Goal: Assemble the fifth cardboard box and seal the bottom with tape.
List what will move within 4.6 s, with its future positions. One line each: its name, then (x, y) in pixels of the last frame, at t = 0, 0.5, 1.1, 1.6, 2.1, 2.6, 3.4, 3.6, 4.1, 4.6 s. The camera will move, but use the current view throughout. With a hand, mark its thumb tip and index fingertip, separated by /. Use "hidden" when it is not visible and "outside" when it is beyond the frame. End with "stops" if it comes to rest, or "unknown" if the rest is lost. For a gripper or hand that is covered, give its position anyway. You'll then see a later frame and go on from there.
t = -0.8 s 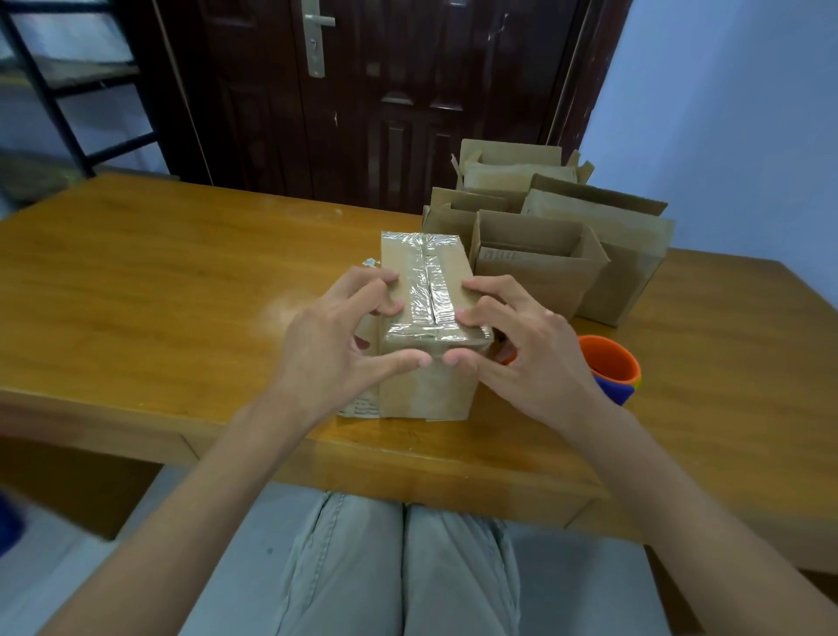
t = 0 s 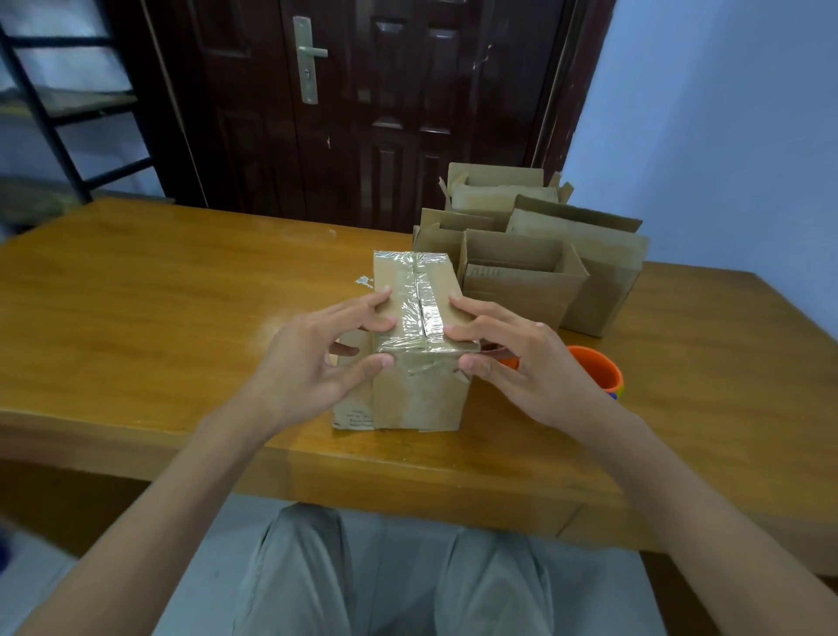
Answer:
cardboard box with taped bottom and notched flaps: (416, 349) (416, 348) (377, 359) (374, 331) (356, 359) (329, 314) (266, 282) (236, 268) stops
medium open cardboard box: (519, 282) (519, 282) (519, 282) (519, 282) (519, 282) (498, 289) (370, 288) (354, 287) (361, 286) (375, 285)
small open cardboard box: (445, 233) (445, 233) (445, 233) (445, 233) (445, 233) (445, 233) (445, 233) (445, 233) (445, 233) (470, 248)
left hand: (392, 354)/(392, 324) (380, 328)/(393, 303) (376, 291)/(377, 292) (388, 333)/(399, 285) (276, 402)/(260, 336) (287, 347)/(257, 249) (220, 298)/(200, 258) (189, 290)/(126, 209) (398, 253)/(390, 162) (407, 286)/(400, 265)
right hand: (463, 351)/(449, 326) (476, 329)/(453, 324) (418, 296)/(454, 261) (445, 261)/(465, 289) (445, 391)/(460, 322) (489, 304)/(500, 254) (350, 268)/(350, 271) (324, 271)/(330, 238) (489, 236)/(477, 216) (497, 255)/(494, 244)

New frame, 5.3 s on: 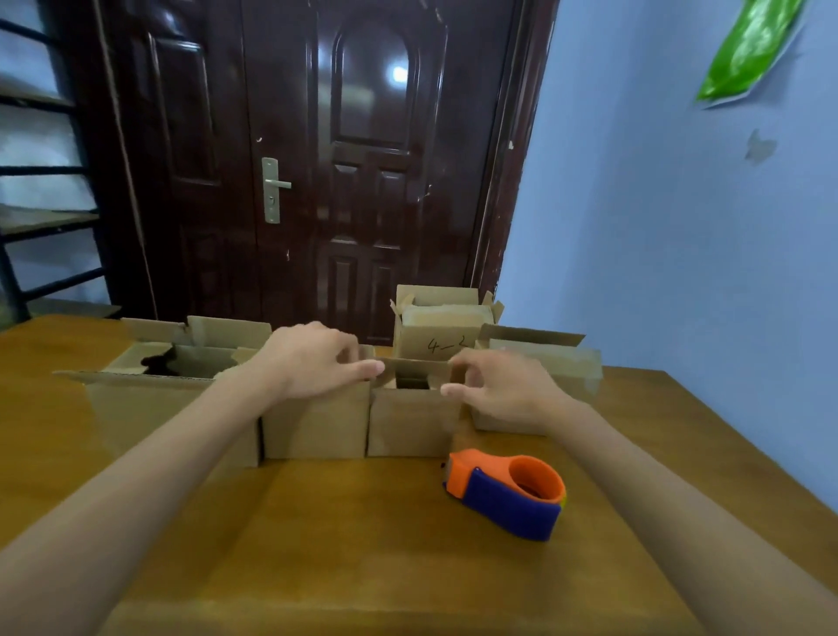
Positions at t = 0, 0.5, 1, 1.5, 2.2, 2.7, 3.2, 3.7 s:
medium open cardboard box: (317, 410) (331, 387) stops
small open cardboard box: (414, 410) (415, 387) stops
cardboard box marked 4-3: (441, 328) (448, 333) (447, 335) (470, 231) (107, 493) (114, 515) (147, 480) (164, 460)
wide plain cardboard box: (534, 380) (536, 382) (539, 384) (589, 345) (386, 457) (347, 532) (349, 487) (341, 450)
left hand: (383, 362)/(354, 362) (436, 315)/(432, 281) (443, 318)/(434, 311) (448, 191)/(439, 174) (91, 396)/(39, 379) (78, 512)/(68, 486) (92, 465)/(110, 446) (122, 443)/(120, 434)
right hand: (440, 386)/(446, 364) (512, 356)/(509, 331) (519, 368)/(524, 353) (573, 294)/(574, 275) (340, 374)/(327, 355) (309, 515)/(285, 476) (334, 468)/(316, 437) (323, 429)/(308, 402)

